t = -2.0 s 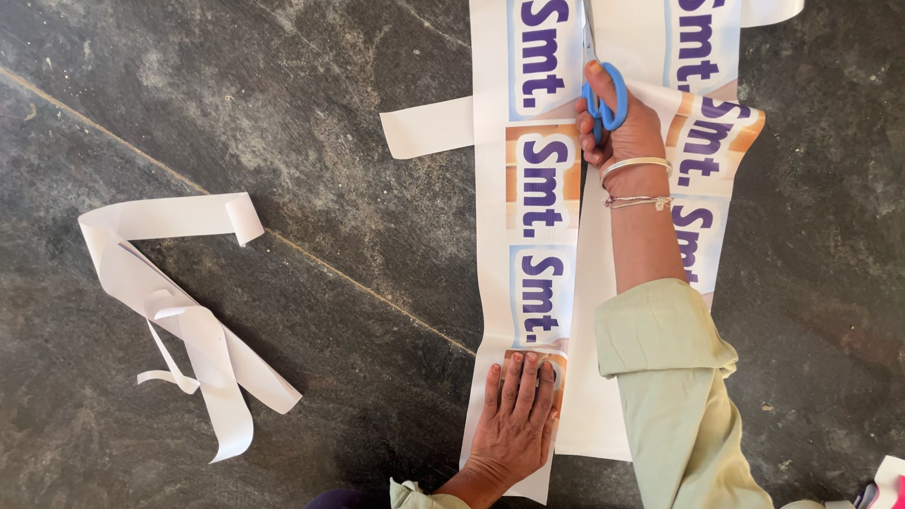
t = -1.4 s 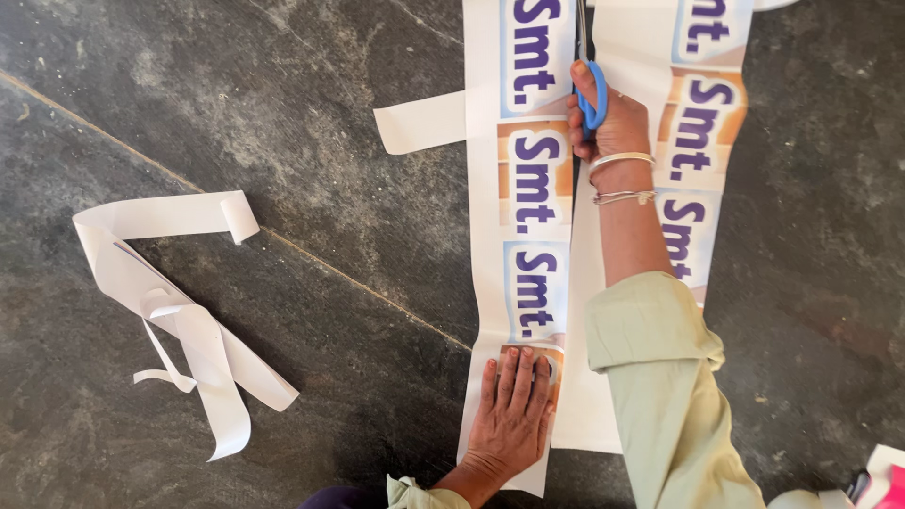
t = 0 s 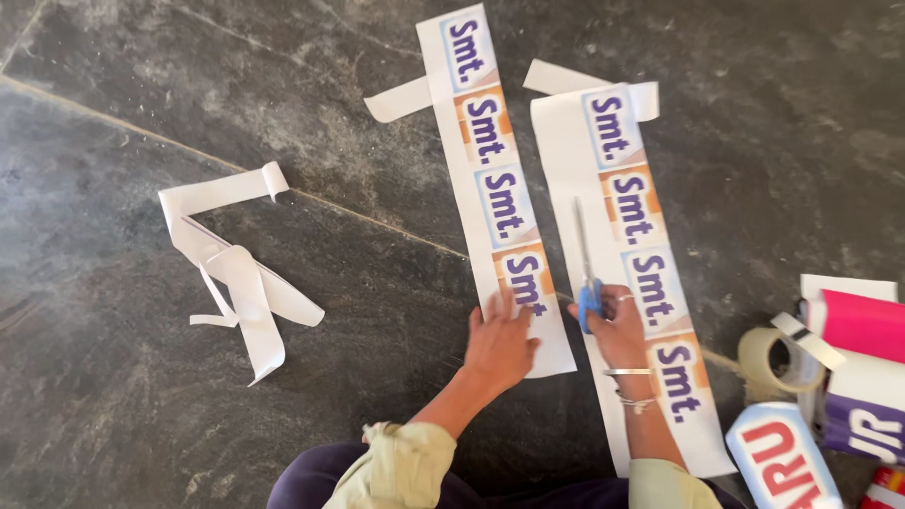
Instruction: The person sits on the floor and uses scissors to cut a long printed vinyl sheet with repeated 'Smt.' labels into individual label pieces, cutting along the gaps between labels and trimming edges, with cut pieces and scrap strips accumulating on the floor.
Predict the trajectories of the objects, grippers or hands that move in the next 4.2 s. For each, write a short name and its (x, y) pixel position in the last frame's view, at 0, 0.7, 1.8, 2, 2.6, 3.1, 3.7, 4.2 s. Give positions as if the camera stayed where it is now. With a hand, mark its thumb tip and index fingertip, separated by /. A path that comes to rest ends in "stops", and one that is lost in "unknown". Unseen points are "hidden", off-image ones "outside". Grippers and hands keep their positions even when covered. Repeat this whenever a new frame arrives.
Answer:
blue-handled scissors: (588, 280) (634, 279) (573, 289) (568, 291) (562, 287) (620, 267) (545, 388) (522, 377)
narrow 'Smt.' label strip: (493, 184) (420, 211) stops
wide 'Smt.' label sheet: (622, 266) (574, 258) (514, 180) (515, 183) (522, 171) (531, 164) stops
left hand: (533, 345)/(525, 306) (541, 380)/(544, 331) (491, 307)/(464, 278) (477, 302)/(447, 270) (485, 290)/(484, 286) (506, 323)/(503, 314) (500, 310)/(498, 305) (501, 312)/(499, 314)
right hand: (576, 308)/(597, 292) (622, 295)/(649, 291) (560, 310)/(572, 305) (556, 314)/(568, 307) (544, 308)/(561, 302) (601, 287)/(612, 287) (551, 405)/(534, 411) (526, 391)/(516, 402)

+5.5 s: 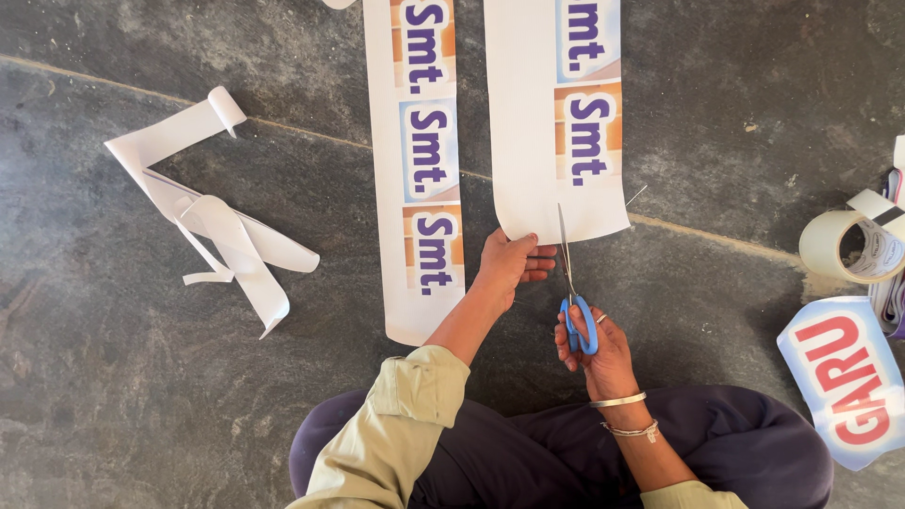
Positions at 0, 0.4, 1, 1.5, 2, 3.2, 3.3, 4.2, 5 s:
blue-handled scissors: (571, 290) (571, 294) (570, 299) (572, 294) (572, 296) (578, 284) (580, 283) (581, 266) (592, 251)
wide 'Smt.' label sheet: (554, 49) (553, 59) (553, 59) (560, 60) (563, 63) (572, 71) (574, 65) (578, 52) (597, 45)
left hand: (531, 235)/(536, 235) (531, 237)/(535, 235) (542, 240)/(547, 246) (545, 245)/(546, 252) (546, 247)/(547, 253) (554, 258)/(556, 267) (554, 258)/(555, 267) (557, 255)/(558, 265) (567, 259)/(567, 272)
right hand: (577, 308)/(565, 320) (577, 309)/(564, 322) (575, 312)/(564, 325) (577, 307)/(564, 322) (576, 310)/(567, 324) (583, 296)/(571, 310) (583, 297)/(571, 310) (585, 280)/(574, 295) (597, 264)/(580, 276)

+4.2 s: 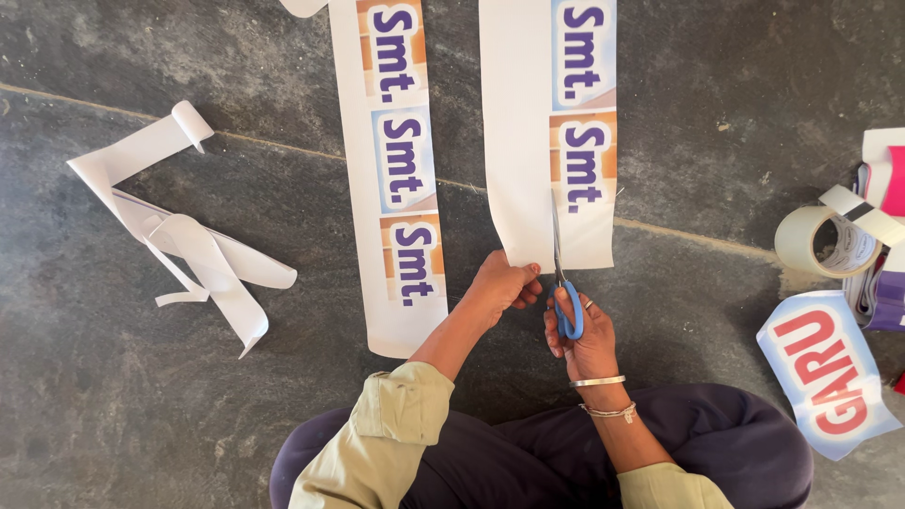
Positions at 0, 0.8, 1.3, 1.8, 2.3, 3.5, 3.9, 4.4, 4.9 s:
blue-handled scissors: (560, 276) (570, 261) (572, 257) (577, 254) (581, 250) (592, 240) stops
wide 'Smt.' label sheet: (549, 59) (568, 52) (568, 52) (579, 53) (588, 53) (596, 51) (594, 50) (594, 53) (593, 58)
left hand: (537, 265)/(538, 274) (547, 268)/(548, 281) (547, 269)/(548, 282) (551, 273)/(553, 286) (556, 276)/(556, 290) (560, 284)/(560, 295) (560, 284)/(559, 297) (561, 290)/(560, 300) (563, 296)/(559, 308)
right hand: (564, 290)/(554, 305) (575, 274)/(560, 286) (575, 271)/(564, 285) (580, 263)/(568, 277) (584, 259)/(570, 272) (593, 251)/(583, 269) (592, 248)/(584, 264) stops

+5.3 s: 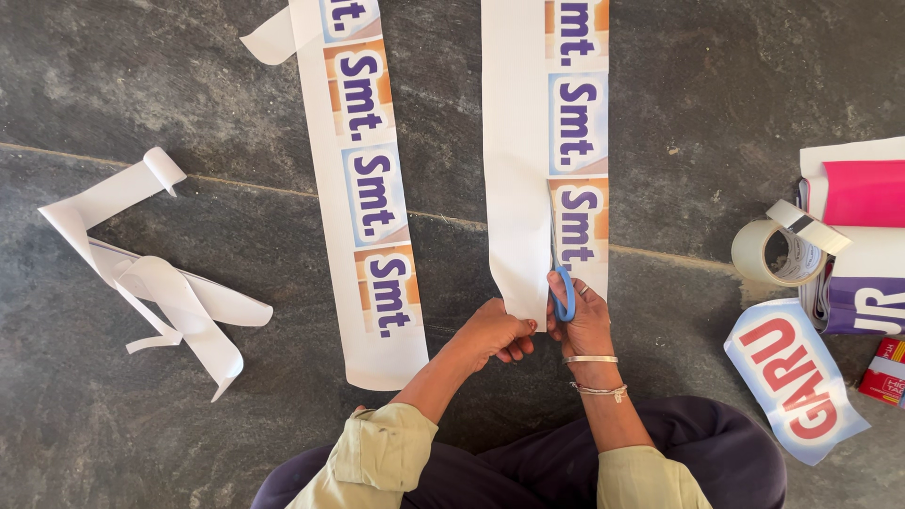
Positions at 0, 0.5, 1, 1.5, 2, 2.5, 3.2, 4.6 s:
blue-handled scissors: (557, 262) (554, 266) (527, 323) (649, 208) (654, 208) (654, 226) (584, 205) (559, 260)
wide 'Smt.' label sheet: (546, 96) (540, 101) (519, 104) (521, 102) (523, 109) (509, 122) (507, 120) (549, 182)
left hand: (535, 323)/(532, 333) (439, 235)/(444, 224) (412, 234)/(353, 210) (466, 275)/(456, 218) (496, 284)/(503, 236) (485, 263)/(474, 241) (486, 275)/(461, 270) (488, 257)/(465, 229)
right hand: (555, 274)/(555, 288) (555, 280)/(544, 293) (535, 338)/(542, 337) (626, 246)/(652, 232) (634, 238)/(660, 230) (652, 244)/(649, 251) (593, 238)/(616, 211) (546, 284)/(555, 280)

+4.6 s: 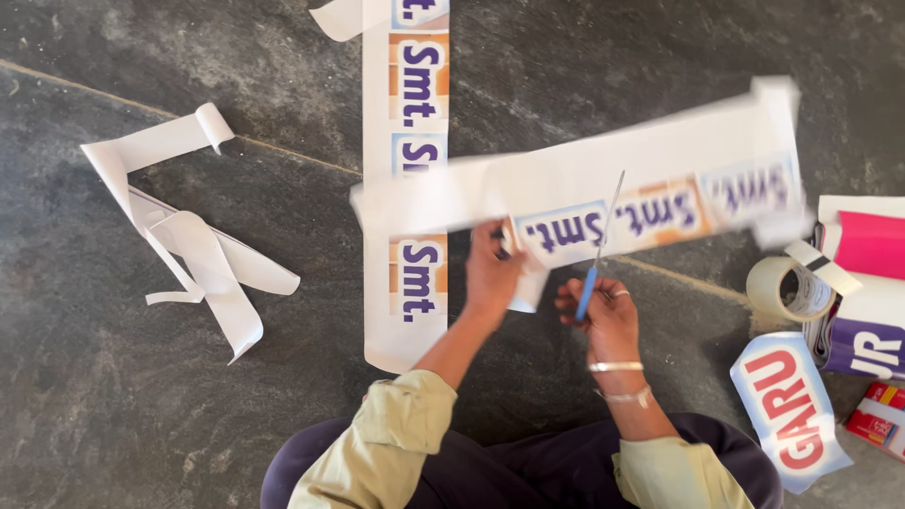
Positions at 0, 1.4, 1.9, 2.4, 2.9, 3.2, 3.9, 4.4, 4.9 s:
blue-handled scissors: (594, 266) (661, 242) (573, 343) (566, 324) (564, 323) (564, 322) (563, 322) (564, 321) (566, 311)
wide 'Smt.' label sheet: (594, 191) (557, 199) (556, 201) stops
left hand: (524, 255)/(504, 225) (533, 241)/(534, 250) (532, 250)/(533, 256) (533, 252)/(533, 259) (532, 252)/(532, 259) (532, 251)/(532, 259) (532, 252)/(532, 258) (539, 256)/(535, 265) (539, 257)/(537, 265)
right hand: (579, 286)/(587, 284) (644, 253)/(653, 259) (583, 360)/(563, 370) (570, 334)/(558, 346) (567, 334)/(556, 348) (567, 334)/(555, 348) (566, 334)/(555, 347) (565, 332)/(556, 345) (566, 322)/(556, 335)

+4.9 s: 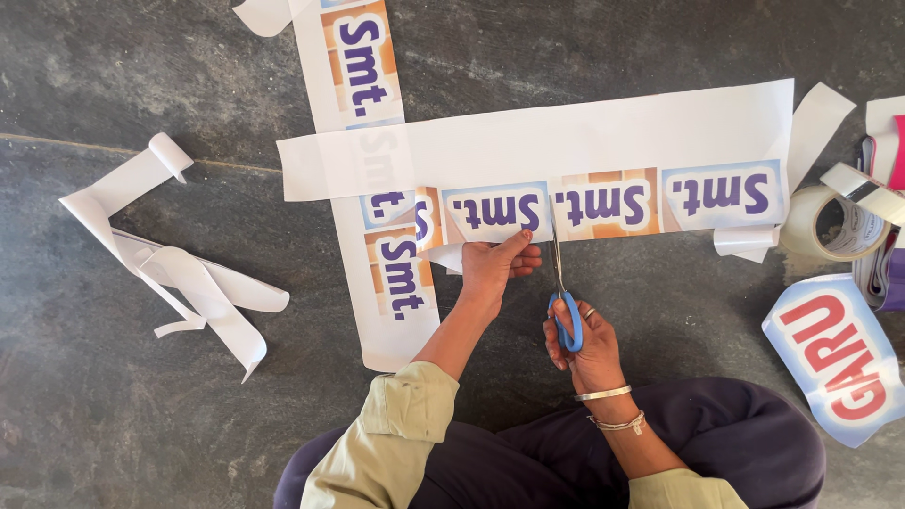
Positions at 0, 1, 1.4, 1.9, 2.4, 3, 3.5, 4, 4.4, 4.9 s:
blue-handled scissors: (561, 288) (560, 273) (561, 253) (572, 228) (566, 218) (574, 195) (631, 216) (619, 217) (601, 205) (633, 195)
wide 'Smt.' label sheet: (543, 173) (545, 174) (546, 175) (553, 175) (544, 180) (476, 206) (543, 255) (532, 239) (516, 213) (532, 178)
left hand: (528, 233)/(529, 240) (529, 235)/(530, 242) (530, 236)/(532, 243) (540, 242)/(540, 249) (538, 244)/(540, 253) (529, 270)/(516, 295) (508, 321)/(507, 310) (466, 234)/(460, 192) (484, 243)/(439, 217) (483, 235)/(448, 228)
right hand: (562, 302)/(555, 315) (559, 282)/(554, 297) (561, 264)/(558, 277) (578, 239)/(564, 258) (566, 230)/(562, 246) (568, 207)/(570, 222) (598, 253)/(621, 230) (590, 268)/(602, 218) (580, 241)/(603, 223) (597, 223)/(619, 208)

